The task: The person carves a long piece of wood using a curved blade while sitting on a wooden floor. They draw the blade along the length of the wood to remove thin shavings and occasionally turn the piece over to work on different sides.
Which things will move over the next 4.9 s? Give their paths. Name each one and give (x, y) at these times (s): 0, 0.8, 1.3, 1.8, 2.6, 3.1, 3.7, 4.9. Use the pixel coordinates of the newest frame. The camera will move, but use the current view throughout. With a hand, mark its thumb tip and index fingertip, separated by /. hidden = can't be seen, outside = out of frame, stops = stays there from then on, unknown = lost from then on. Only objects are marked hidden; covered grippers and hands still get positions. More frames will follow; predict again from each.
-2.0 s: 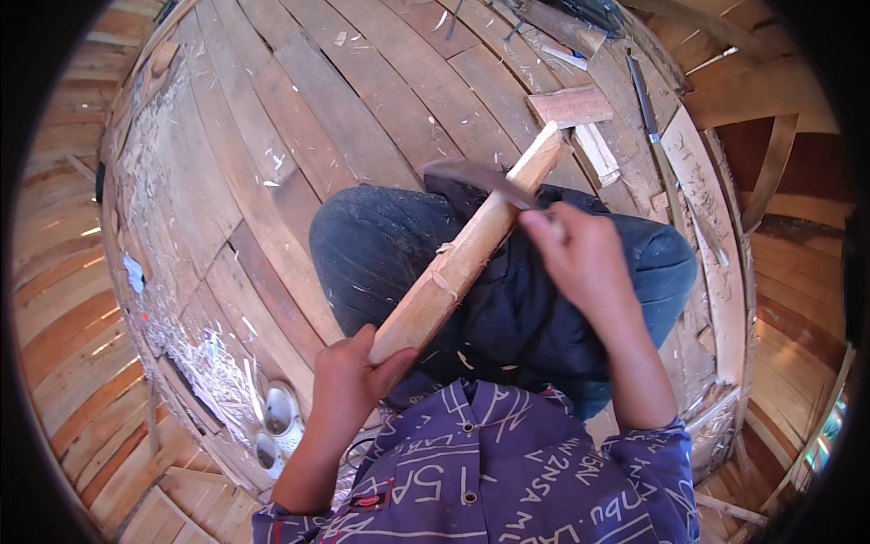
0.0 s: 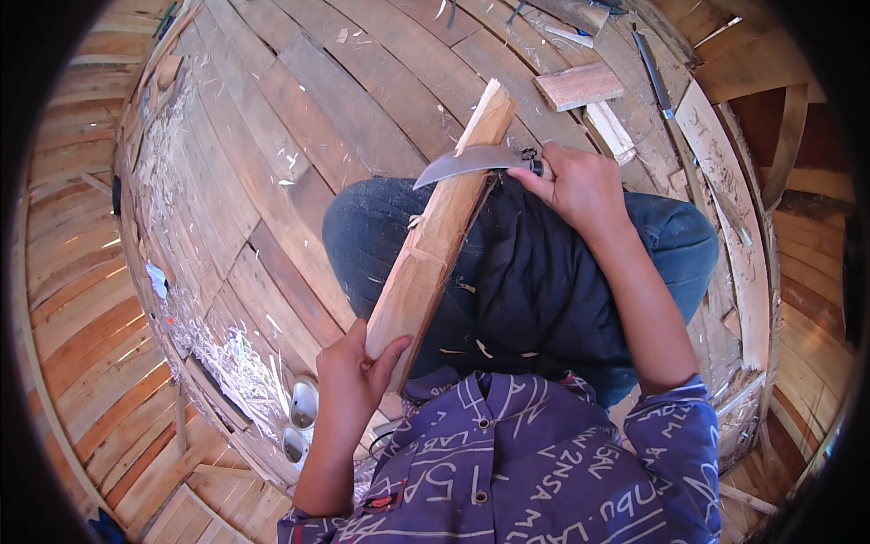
long piece of wood: (436, 234) (446, 234) (445, 242) (445, 239) (453, 245) (440, 215) (453, 217) (481, 232)
curved knife: (495, 158) (464, 183) (701, 117) (465, 197) (563, 140) (556, 192) (517, 201) (582, 178)
left hand: (407, 342)/(373, 352) (414, 341)/(378, 353) (415, 356)/(391, 357) (414, 355)/(385, 362) (421, 358)/(391, 364) (377, 336)/(353, 339) (382, 334)/(371, 325) (398, 367)/(398, 321)
right hand: (509, 175)/(555, 174) (477, 199)/(527, 197) (698, 124)/(710, 152) (480, 210)/(526, 213) (573, 159)/(603, 187) (557, 225)/(561, 228) (538, 234)/(512, 268) (578, 242)/(586, 223)

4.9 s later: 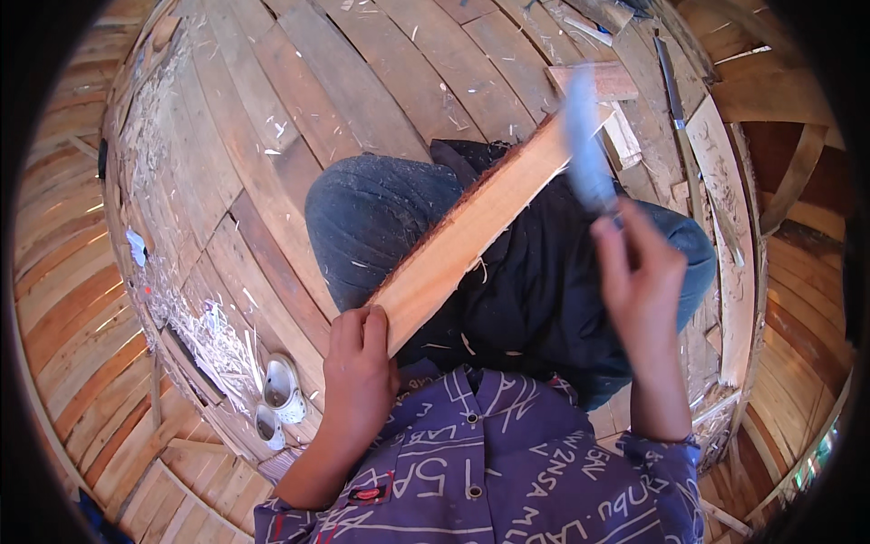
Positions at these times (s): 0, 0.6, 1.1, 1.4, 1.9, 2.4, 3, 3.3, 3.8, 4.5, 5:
long piece of wood: (477, 224) (480, 221) (476, 217) (475, 210) (481, 215) (478, 215) (477, 213) (480, 217) (476, 214) (471, 208) (470, 209)
curved knife: (594, 184) (598, 176) (544, 206) (559, 180) (500, 257) (487, 259) (497, 250) (492, 268) (494, 260) (487, 251) (528, 228)
left hand: (378, 358)/(381, 312) (377, 358)/(380, 313) (374, 346)/(377, 311) (375, 346)/(377, 307) (373, 348)/(375, 308) (371, 348)/(372, 311) (371, 336)/(373, 310) (369, 340)/(372, 309) (371, 340)/(373, 306) (371, 321)/(371, 307) (370, 323)/(371, 306)
right hand: (581, 250)/(592, 231) (582, 242)/(595, 220) (564, 243)/(573, 218) (558, 239)/(567, 214) (521, 298)/(522, 271) (521, 287)/(528, 258) (531, 277)/(511, 279) (526, 295)/(529, 270) (513, 305)/(510, 293) (509, 299)/(510, 279) (519, 288)/(516, 267)

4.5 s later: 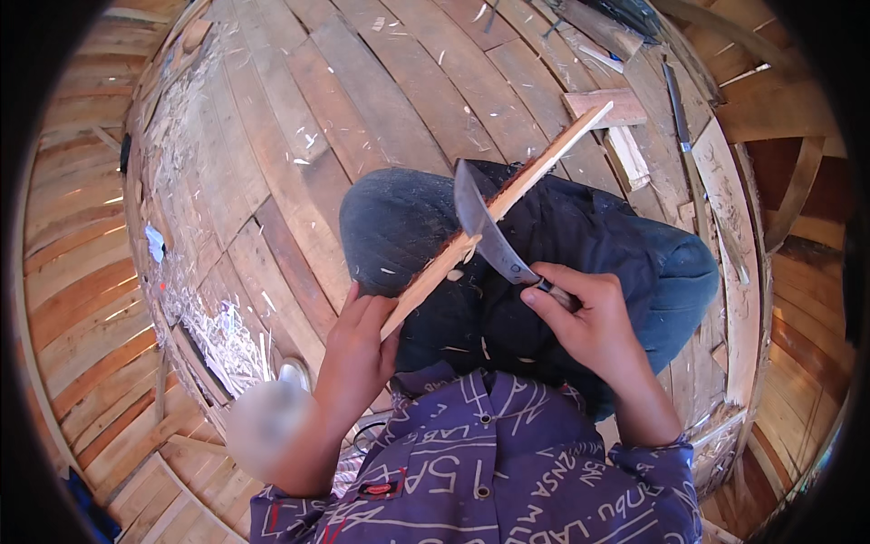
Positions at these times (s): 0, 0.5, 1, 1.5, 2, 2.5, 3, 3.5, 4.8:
long piece of wood: (489, 220) (489, 221) (488, 220) (483, 218) (486, 218) (482, 212) (478, 214) (475, 212) (468, 204)
curved knife: (504, 258) (541, 237) (518, 254) (488, 279) (501, 279) (476, 271) (484, 267) (520, 244) (538, 181)
right hand: (524, 302)/(525, 284) (533, 290)/(530, 273) (536, 286)/(522, 299) (494, 321)/(521, 320) (502, 330)/(519, 343) (478, 316)/(498, 325) (491, 289)/(506, 293) (513, 284)/(526, 278) (568, 203)/(546, 230)

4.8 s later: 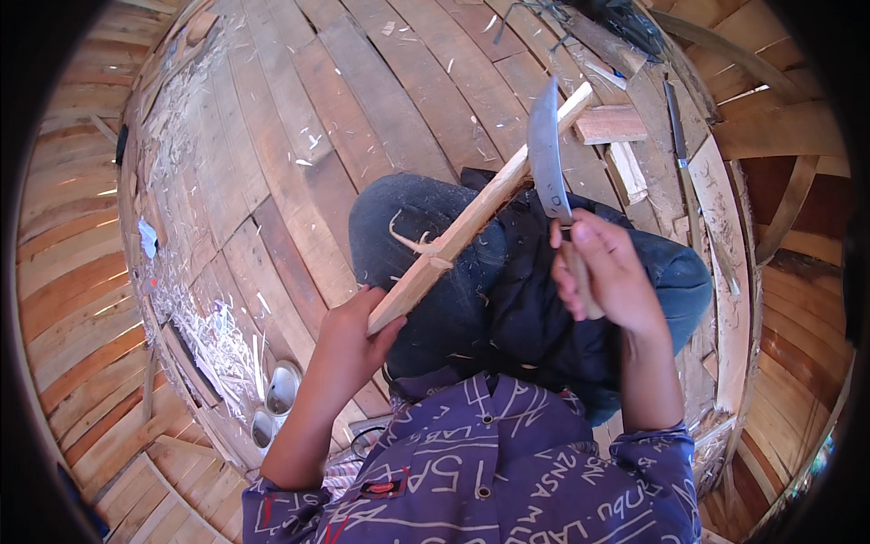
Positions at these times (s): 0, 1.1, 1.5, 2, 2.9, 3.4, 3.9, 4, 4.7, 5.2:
long piece of wood: (478, 212) (483, 218) (482, 215) (470, 209) (456, 202) (443, 202) (469, 217) (467, 214) (483, 240) (482, 241)
curved knife: (552, 193) (517, 227) (538, 213) (565, 149) (677, 112) (478, 175) (544, 111) (510, 160) (521, 209) (547, 152)
left hand: (404, 321)/(390, 302) (402, 326)/(386, 300) (405, 325)/(386, 297) (404, 322)/(387, 310) (405, 326)/(386, 301) (407, 332)/(380, 301) (433, 327)/(408, 289) (434, 326)/(410, 289) (440, 346)/(421, 316) (453, 340)/(420, 322)
right hand: (580, 215)/(557, 241) (559, 232)/(547, 244) (551, 243)/(554, 235) (582, 180)/(595, 187) (662, 123)/(665, 152) (489, 192)/(534, 196) (544, 137)/(582, 155) (525, 172)/(566, 182) (542, 222)/(580, 238) (549, 170)/(590, 181)

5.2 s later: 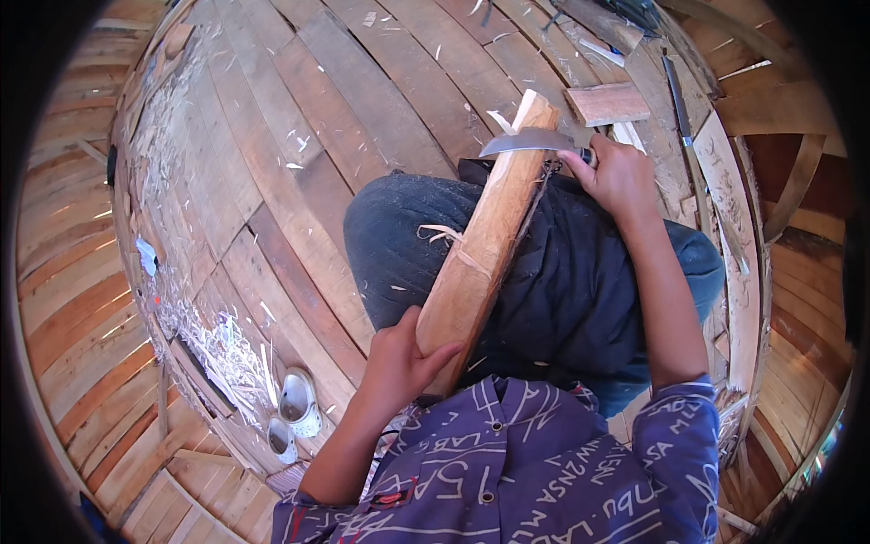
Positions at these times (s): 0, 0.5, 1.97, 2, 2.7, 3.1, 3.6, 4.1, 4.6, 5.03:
long piece of wood: (485, 238) (488, 235) (472, 226) (470, 225) (456, 220) (449, 224) (455, 222) (433, 199) (442, 205) (451, 219)
curved knife: (548, 139) (518, 179) (526, 152) (514, 161) (601, 91) (506, 134) (549, 83) (490, 153) (485, 146) (616, 94)
left hand: (462, 343)/(426, 326) (461, 340)/(434, 315) (460, 321)/(432, 302) (459, 319)/(430, 301) (448, 324)/(425, 306) (445, 323)/(422, 303) (453, 327)/(430, 304) (424, 331)/(386, 320) (432, 337)/(398, 322) (439, 345)/(406, 339)
right hand: (552, 158)/(594, 166) (538, 196)/(580, 203) (538, 167)/(572, 176) (531, 176)/(565, 182) (607, 116)/(620, 129) (534, 135)/(546, 130) (569, 98)/(584, 112) (522, 175)/(555, 182) (511, 145)/(541, 154) (616, 83)/(623, 108)

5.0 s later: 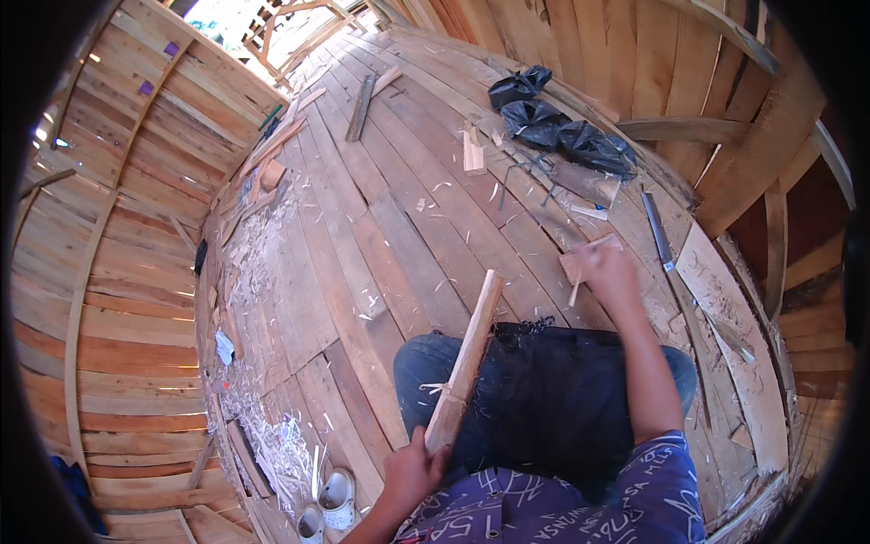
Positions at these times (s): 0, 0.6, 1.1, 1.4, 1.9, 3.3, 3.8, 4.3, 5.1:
long piece of wood: (465, 364) (458, 367) (468, 361) (463, 364) (453, 374) (480, 374) (479, 374) (485, 373) (487, 373)
curved knife: (585, 254) (487, 326) (514, 291) (482, 334) (648, 194) (626, 242) (493, 346) (518, 311) (591, 255)
left hand: (450, 449)/(427, 443) (447, 451)/(425, 445) (455, 441)/(432, 434) (457, 442)/(433, 436) (453, 450)/(426, 434) (463, 450)/(450, 437) (469, 450)/(446, 445) (472, 445)/(449, 439) (472, 446)/(452, 436)
right hand: (579, 247)/(596, 262) (496, 334)/(529, 327) (522, 303)/(553, 299) (496, 344)/(529, 336) (640, 214)/(639, 230) (624, 250)/(641, 269) (499, 356)/(538, 349) (521, 320)/(557, 311) (588, 276)/(606, 282)

